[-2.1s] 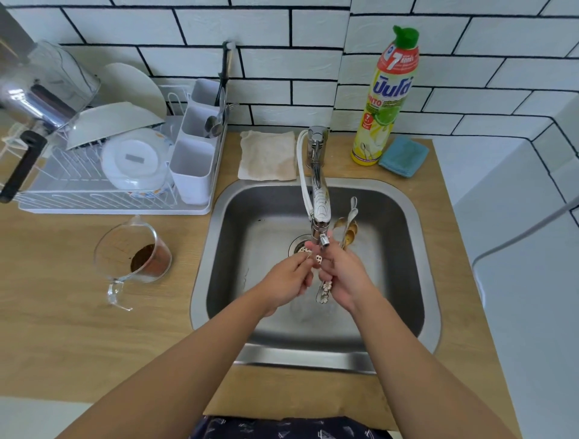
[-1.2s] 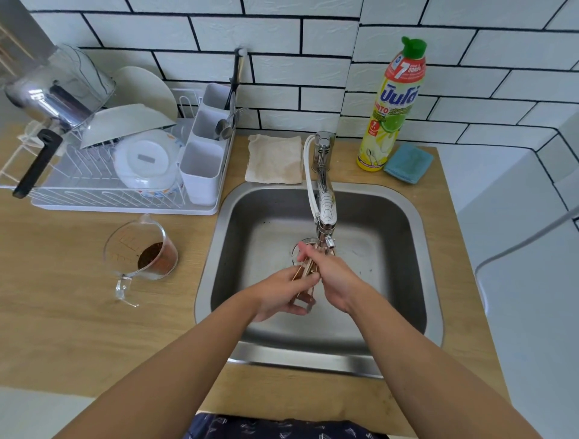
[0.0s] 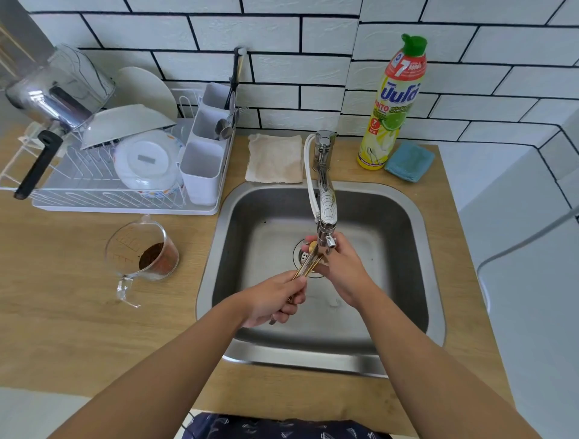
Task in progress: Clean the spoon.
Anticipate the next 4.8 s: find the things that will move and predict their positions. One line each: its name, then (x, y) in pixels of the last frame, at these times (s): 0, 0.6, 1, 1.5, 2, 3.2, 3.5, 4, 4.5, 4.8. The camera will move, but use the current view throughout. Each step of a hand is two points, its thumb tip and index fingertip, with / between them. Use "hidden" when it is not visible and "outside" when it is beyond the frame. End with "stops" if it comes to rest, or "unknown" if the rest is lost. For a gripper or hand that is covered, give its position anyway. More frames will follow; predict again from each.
bunch of gold and silver spoons: (307, 268) (298, 266) (293, 261) (297, 264) (305, 272) (310, 270) (333, 254) (360, 249) (332, 250) (305, 271)
left hand: (307, 278)/(302, 291) (299, 275)/(306, 282) (298, 271)/(302, 277) (301, 274)/(302, 282) (305, 277)/(313, 288) (312, 272)/(317, 289) (330, 252)/(335, 271) (334, 251)/(341, 250) (314, 255)/(305, 260) (299, 275)/(286, 283)
right hand: (318, 244)/(315, 237) (314, 251)/(314, 251) (318, 251)/(314, 243) (317, 247)/(317, 243) (318, 248)/(317, 250) (324, 238)/(317, 238) (332, 235)/(327, 241) (370, 236)/(362, 237) (333, 232)/(341, 236) (310, 253)/(305, 255)

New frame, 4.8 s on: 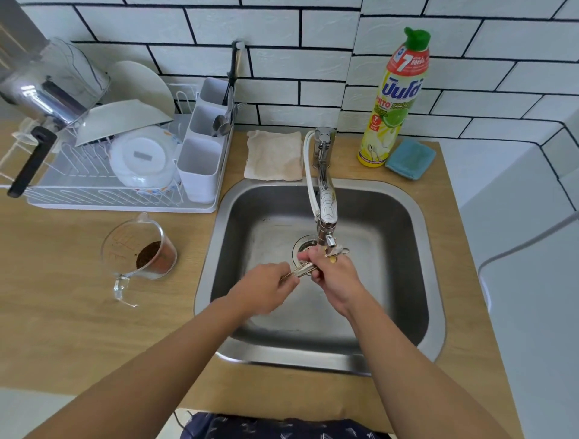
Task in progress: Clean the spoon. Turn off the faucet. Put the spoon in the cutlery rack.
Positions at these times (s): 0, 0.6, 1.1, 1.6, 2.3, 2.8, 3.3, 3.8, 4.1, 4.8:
bunch of gold and silver spoons: (304, 270) (299, 264) (303, 273) (307, 272) (344, 248) (305, 259) (264, 254) (261, 245) (264, 248) (270, 251)
left hand: (298, 274)/(285, 282) (304, 272)/(304, 288) (306, 268)/(316, 283) (315, 277)/(307, 295) (340, 262)/(323, 270) (310, 265)/(303, 277) (264, 264)/(263, 276) (262, 251)/(261, 264) (266, 251)/(265, 265) (262, 286)/(256, 273)
right hand: (309, 252)/(304, 254) (317, 255)/(310, 254) (330, 248)/(322, 247) (328, 239)/(321, 237) (355, 227)/(363, 220) (318, 244)/(318, 240) (345, 202)/(342, 195) (340, 165)/(323, 139) (346, 197)/(346, 185) (337, 267)/(348, 266)

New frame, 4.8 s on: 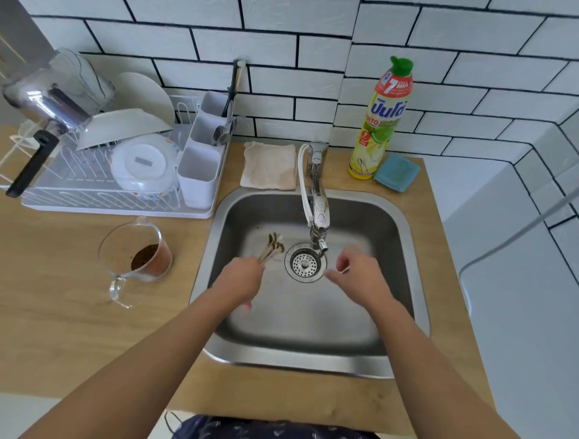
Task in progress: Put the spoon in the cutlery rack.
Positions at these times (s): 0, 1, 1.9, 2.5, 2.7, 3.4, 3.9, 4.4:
bunch of gold and silver spoons: (264, 256) (262, 245) (306, 281) (326, 274) (324, 278) (363, 229) (211, 106) (210, 156)
left hand: (256, 290)/(250, 278) (254, 267)/(250, 268) (312, 291)/(306, 308) (261, 246)/(295, 260) (261, 245)/(291, 256) (238, 222)/(266, 226) (153, 133)/(175, 135) (163, 139)/(181, 143)
right hand: (329, 273)/(339, 272) (345, 261)/(346, 259) (308, 263)/(299, 272) (332, 258)/(322, 262) (331, 263)/(318, 268) (378, 204)/(354, 216) (205, 101)/(200, 111) (196, 162)/(201, 162)

